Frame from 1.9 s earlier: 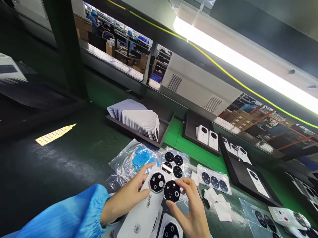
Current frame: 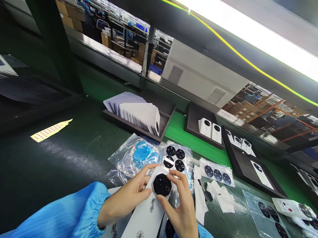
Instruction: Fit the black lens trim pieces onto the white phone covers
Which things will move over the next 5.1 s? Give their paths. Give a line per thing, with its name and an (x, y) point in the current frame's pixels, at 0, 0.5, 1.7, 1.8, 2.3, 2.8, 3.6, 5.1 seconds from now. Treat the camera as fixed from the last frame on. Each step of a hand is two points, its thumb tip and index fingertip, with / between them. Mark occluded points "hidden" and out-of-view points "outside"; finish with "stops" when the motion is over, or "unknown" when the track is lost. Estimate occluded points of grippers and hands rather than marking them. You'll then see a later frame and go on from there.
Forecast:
white phone cover: (149, 210) (148, 212) (147, 211) (147, 210) (143, 213) (141, 216) (140, 212) (144, 222)
black lens trim piece: (162, 185) (161, 186) (160, 187) (160, 187) (158, 189) (157, 191) (156, 187) (153, 206)
left hand: (160, 193)/(159, 163) (159, 192)/(160, 166) (160, 191)/(160, 168) (160, 187)/(159, 170) (159, 180)/(156, 172) (161, 180)/(157, 172) (160, 191)/(156, 168) (159, 191)/(150, 189)
right hand: (159, 192)/(165, 177) (159, 192)/(164, 177) (157, 193)/(162, 178) (156, 193)/(162, 179) (153, 198)/(160, 181) (149, 200)/(159, 183) (167, 184)/(165, 180) (165, 189)/(163, 205)

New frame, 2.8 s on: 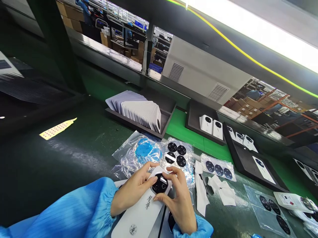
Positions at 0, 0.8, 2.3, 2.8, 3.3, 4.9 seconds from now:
white phone cover: (145, 206) (144, 203) (148, 209) (145, 208) (160, 179) (165, 117)
black lens trim piece: (160, 184) (158, 180) (156, 197) (151, 199) (156, 156) (163, 110)
left hand: (163, 173)/(159, 167) (162, 184)/(158, 163) (161, 184)/(153, 181) (164, 182)/(154, 184) (143, 139)/(145, 143) (120, 191)/(131, 174)
right hand: (152, 192)/(161, 176) (169, 177)/(167, 174) (167, 181)/(165, 196) unknown

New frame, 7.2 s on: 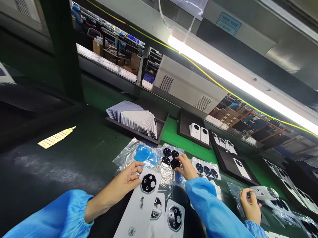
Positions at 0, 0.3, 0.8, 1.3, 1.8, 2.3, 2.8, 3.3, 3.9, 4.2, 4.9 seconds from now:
white phone cover: (139, 208) (139, 206) (145, 212) (156, 199) (156, 198) (156, 197) (154, 201) (153, 201) (153, 200) (153, 201) (150, 203)
black lens trim piece: (175, 163) (176, 163) (175, 195) (180, 202) (177, 202) (175, 198) (161, 193) (160, 193) (160, 193) (160, 193) (158, 190)
left hand: (145, 178)/(145, 167) (146, 179)/(145, 166) (151, 189)/(150, 179) (154, 183)/(155, 175) (157, 182)/(155, 175) (156, 183)/(156, 175) (156, 187)/(157, 177) (157, 188)/(157, 178) (157, 188)/(156, 178) (158, 188)/(157, 178) (162, 184)/(157, 181)
right hand: (193, 172)/(192, 164) (174, 164)/(174, 158) (178, 202)/(175, 187) (182, 212)/(181, 191) (179, 212)/(177, 191) (174, 204)/(174, 190) (162, 201)/(163, 184) (162, 201)/(161, 184) (163, 201)/(161, 185) (163, 202)/(161, 185) (159, 197)/(160, 184)

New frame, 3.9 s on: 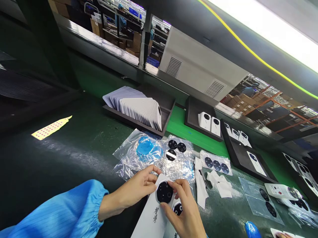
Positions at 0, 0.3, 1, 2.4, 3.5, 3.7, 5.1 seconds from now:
white phone cover: (154, 212) (154, 212) (150, 214) (148, 217) (141, 221) (146, 200) (156, 113)
black lens trim piece: (164, 192) (165, 192) (162, 191) (162, 194) (151, 196) (148, 172) (159, 109)
left hand: (160, 190)/(160, 176) (161, 190)/(161, 176) (167, 187)/(161, 179) (167, 198)/(165, 175) (162, 180)/(153, 182) (151, 157)/(145, 164) unknown
right hand: (167, 200)/(165, 184) (167, 201)/(166, 184) (163, 197)/(165, 183) (169, 196)/(168, 190) (165, 189)/(161, 195) (160, 204)/(163, 188) (154, 114)/(155, 114)

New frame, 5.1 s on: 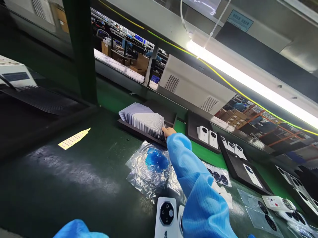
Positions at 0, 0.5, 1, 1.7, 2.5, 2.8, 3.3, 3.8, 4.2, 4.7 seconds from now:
white phone cover: (166, 219) (166, 219) (166, 219) outside (173, 226) (173, 222) (172, 222) (172, 224) (172, 223) (171, 220)
black lens trim piece: (176, 166) (176, 166) (177, 167) (178, 169) (199, 205) (195, 208) (193, 208) (192, 209) (190, 207) (189, 205)
right hand: (160, 127)/(161, 128) (179, 161)/(180, 160) (173, 164)/(174, 159) (173, 169)/(173, 162) (196, 211)/(198, 197) (192, 214)/(195, 200) (191, 216)/(193, 201) (190, 217)/(190, 202) (189, 214)/(189, 200) (189, 213)/(188, 198)

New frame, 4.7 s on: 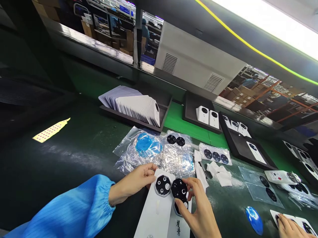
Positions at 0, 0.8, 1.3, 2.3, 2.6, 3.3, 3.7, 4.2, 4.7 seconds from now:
white phone cover: (156, 206) (155, 207) (155, 207) (156, 209) (154, 208) (152, 209) stops
black lens trim piece: (179, 189) (164, 187) (163, 187) (164, 188) (164, 187) (162, 186) stops
left hand: (163, 179)/(160, 175) (161, 182)/(160, 176) (161, 182)/(160, 176) (163, 181)/(161, 178) (165, 186)/(160, 179) (165, 183)/(160, 178) (166, 181)/(161, 177) (164, 173)/(162, 177) (162, 201)/(159, 163)
right hand: (181, 195)/(180, 181) (167, 196)/(165, 180) (167, 197)/(164, 180) (168, 196)/(165, 181) (167, 196)/(164, 179) (169, 191)/(168, 178) (174, 191)/(171, 180) (173, 191)/(171, 184) (172, 193)/(170, 186)

